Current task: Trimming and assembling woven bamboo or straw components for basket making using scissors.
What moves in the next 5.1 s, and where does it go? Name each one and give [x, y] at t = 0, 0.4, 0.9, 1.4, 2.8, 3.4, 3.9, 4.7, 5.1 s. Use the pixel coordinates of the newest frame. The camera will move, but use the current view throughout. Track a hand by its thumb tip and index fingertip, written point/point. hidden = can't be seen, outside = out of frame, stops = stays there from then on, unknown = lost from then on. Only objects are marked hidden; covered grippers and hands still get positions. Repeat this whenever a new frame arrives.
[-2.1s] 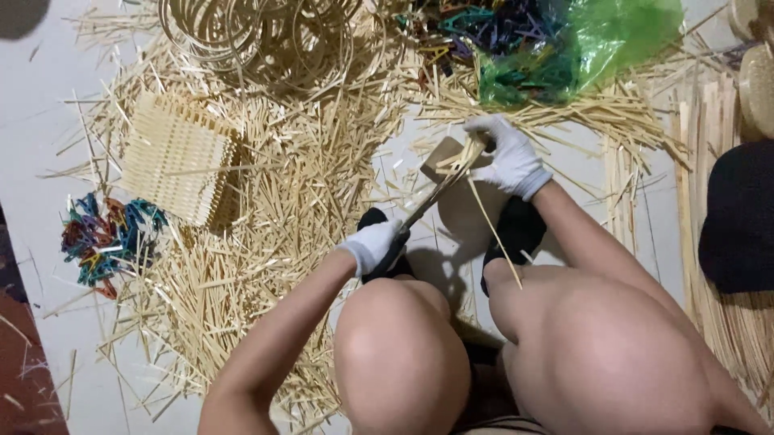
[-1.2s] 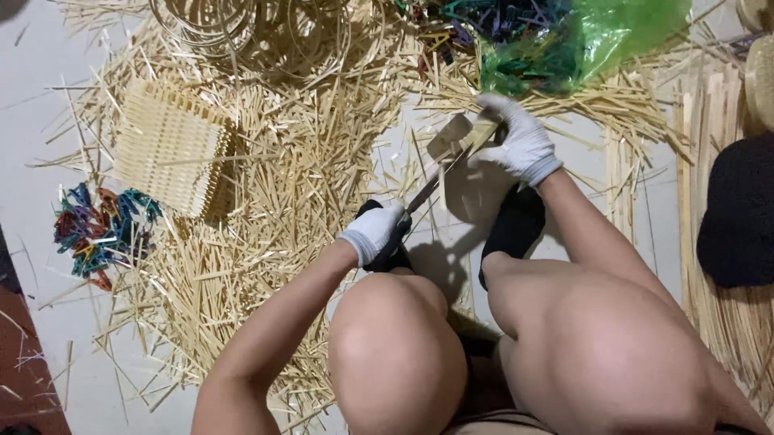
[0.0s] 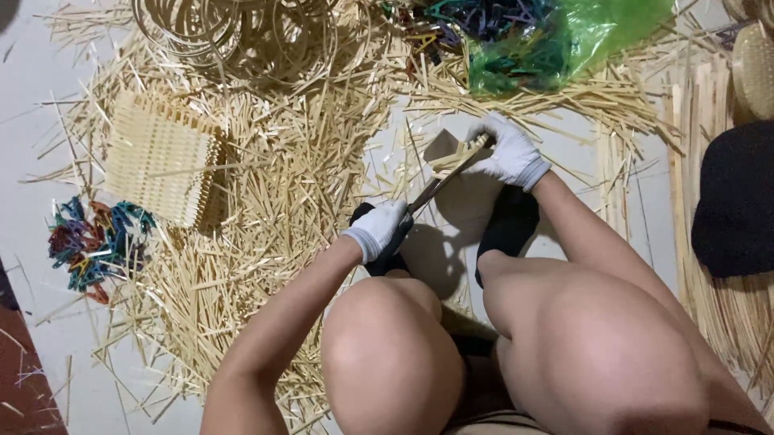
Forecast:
black scissors: [415, 207] [407, 211] [399, 212] [408, 213] [415, 210] [311, 210] stops
round wooden template with block handle: [451, 153] [449, 156] [454, 157] [451, 151] [448, 160] [474, 164] [472, 141] [437, 196] [439, 197]
round woven bamboo tray: [464, 158] [463, 159] [463, 166] [467, 156] [463, 163] [481, 198] [469, 187] [437, 227] [439, 231]
left hand: [409, 220]/[401, 220] [399, 229]/[395, 221] [399, 241]/[392, 233] [402, 232]/[394, 236] [409, 230]/[400, 224] [366, 213]/[359, 208] [367, 155]/[359, 124] [416, 157]/[416, 170] [418, 158]/[417, 158]
right hand: [463, 175]/[469, 141] [466, 172]/[468, 140] [468, 176]/[472, 143] [458, 175]/[476, 128] [456, 177]/[472, 135] [509, 148]/[507, 126] [514, 148]/[512, 116] [463, 159]/[460, 163] [466, 156]/[460, 155]

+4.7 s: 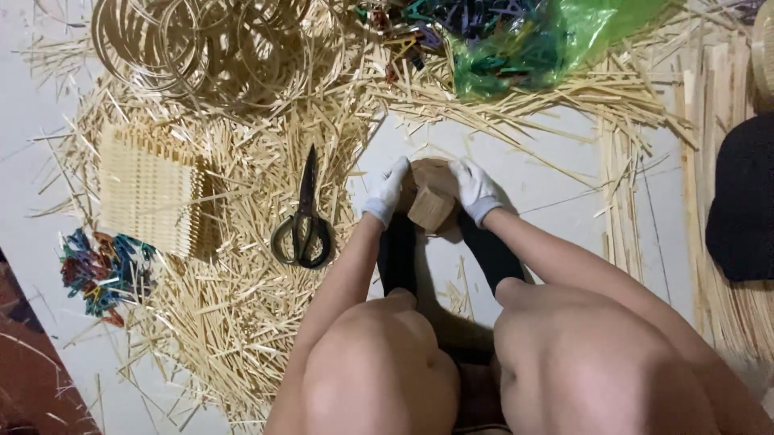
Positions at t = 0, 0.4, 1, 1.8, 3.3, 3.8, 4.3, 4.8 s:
round wooden template with block handle: [432, 196] [434, 198] [429, 191] [284, 177] stops
round woven bamboo tray: [433, 230] [435, 234] [447, 200] [430, 197] stops
bunch of flat bamboo strips: [620, 193] [620, 193] [620, 193] [620, 193] [620, 193] [761, 189] [747, 215] [625, 137]
left hand: [404, 163]/[406, 174] [406, 164]/[407, 162] [425, 223]/[455, 195] [377, 182]/[375, 174] [384, 207]/[386, 199] stops
right hand: [453, 162]/[452, 164] [456, 160]/[451, 157] [455, 157]/[454, 155] [423, 157]/[425, 155] [633, 232]/[655, 216] [735, 247]/[753, 226] [710, 276]/[737, 259] [606, 178]/[622, 168]

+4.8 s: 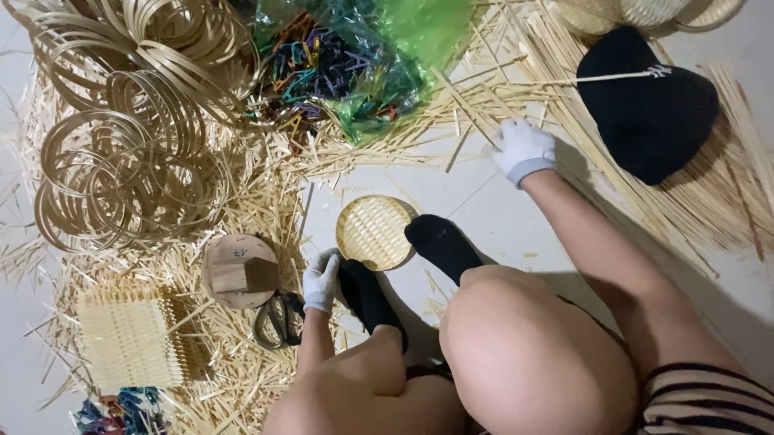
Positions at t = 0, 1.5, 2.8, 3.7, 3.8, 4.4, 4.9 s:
thin bamboo rim strip: hidden [364, 196] [353, 206] [375, 196] [367, 198] [350, 186] [342, 206]
purple clothespin: hidden hidden hidden [331, 125] [346, 176] [323, 206] hidden
left hand: [336, 257]/[337, 250] [341, 244]/[336, 232] [349, 218]/[346, 214] [351, 214]/[345, 214] [350, 211]/[344, 212] [334, 218]/[329, 224] [350, 225]/[345, 225]
right hand: [491, 149]/[500, 135] [366, 196]/[359, 197] [358, 207]/[355, 203] [331, 135]/[329, 114] [342, 176]/[339, 162] [367, 185]/[361, 178] [342, 199]/[345, 196]

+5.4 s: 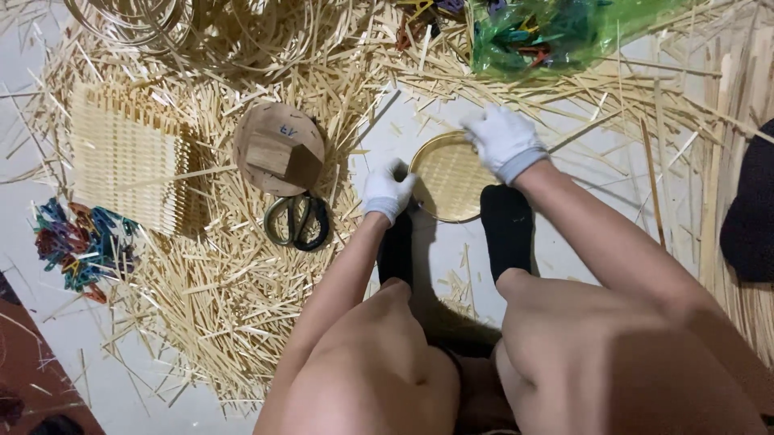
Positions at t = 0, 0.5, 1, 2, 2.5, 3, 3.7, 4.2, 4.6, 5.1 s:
left hand: [416, 175]/[408, 175] [415, 165]/[410, 159] [425, 153]/[420, 146] [406, 181]/[420, 145] [426, 165]/[427, 138] [449, 145]/[439, 141] [436, 142]/[445, 133] [410, 175]/[400, 157] [406, 178]/[408, 145] [412, 155]/[409, 153]
right hand: [472, 140]/[466, 127] [458, 146]/[455, 137] [454, 143]/[452, 137] [470, 148]/[469, 138] [466, 145]/[469, 141] [467, 147]/[471, 142] [468, 144]/[470, 134] [462, 146]/[465, 136] stops

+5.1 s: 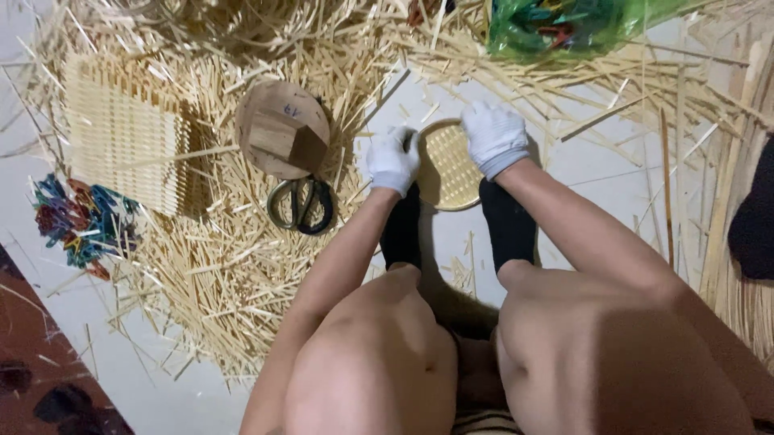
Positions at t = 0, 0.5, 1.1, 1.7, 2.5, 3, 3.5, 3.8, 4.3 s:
round woven bamboo tray: [451, 164] [453, 167] [451, 178] [449, 176] [450, 181] [448, 182] [450, 182] [448, 182] [452, 120]
thin bamboo rim strip: [441, 122] [445, 128] [449, 135] [436, 136] [446, 139] hidden hidden hidden hidden
purple clothespin: hidden hidden [482, 144] hidden hidden hidden [444, 144] [443, 149] [516, 128]
left hand: [416, 140]/[413, 138] [443, 128]/[453, 117] [419, 160]/[410, 153] [419, 159]/[410, 147] [422, 149]/[414, 153] [422, 149]/[414, 154] [428, 146]/[432, 141] [428, 149]/[430, 143] [395, 143]/[400, 128]
right hand: [468, 128]/[467, 123] [476, 128]/[481, 112] [471, 148]/[487, 131] [450, 144]/[453, 129] [461, 153]/[470, 130] [445, 143]/[443, 129] [455, 142]/[452, 137] [455, 149]/[452, 140] [521, 145]/[516, 119]

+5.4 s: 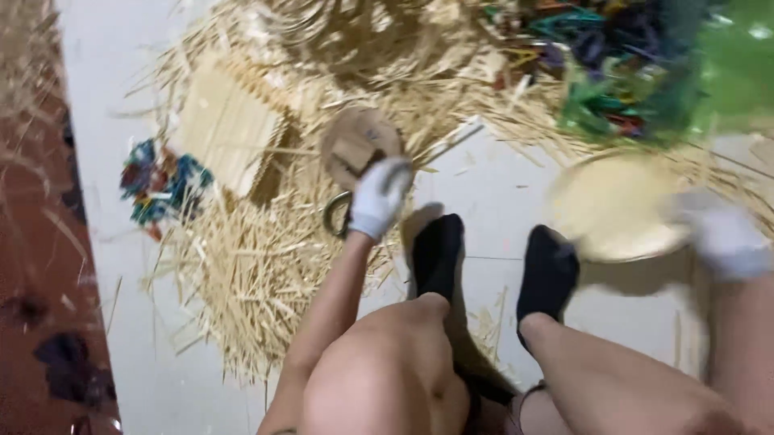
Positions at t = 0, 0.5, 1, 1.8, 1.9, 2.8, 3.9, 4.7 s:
round wooden template with block handle: [360, 146] [360, 146] [360, 146] [360, 146] [360, 146] [463, 209] stops
square woven bamboo mat: [227, 127] [222, 119] [219, 116] [492, 159] [505, 167] [488, 208] [486, 202] [479, 206]
left hand: [405, 177]/[405, 163] [274, 109]/[269, 102] [275, 100]/[270, 95] [394, 153]/[401, 153] [394, 155]/[396, 132] [475, 230]/[479, 184] [487, 222]/[478, 172] [480, 223]/[470, 171]

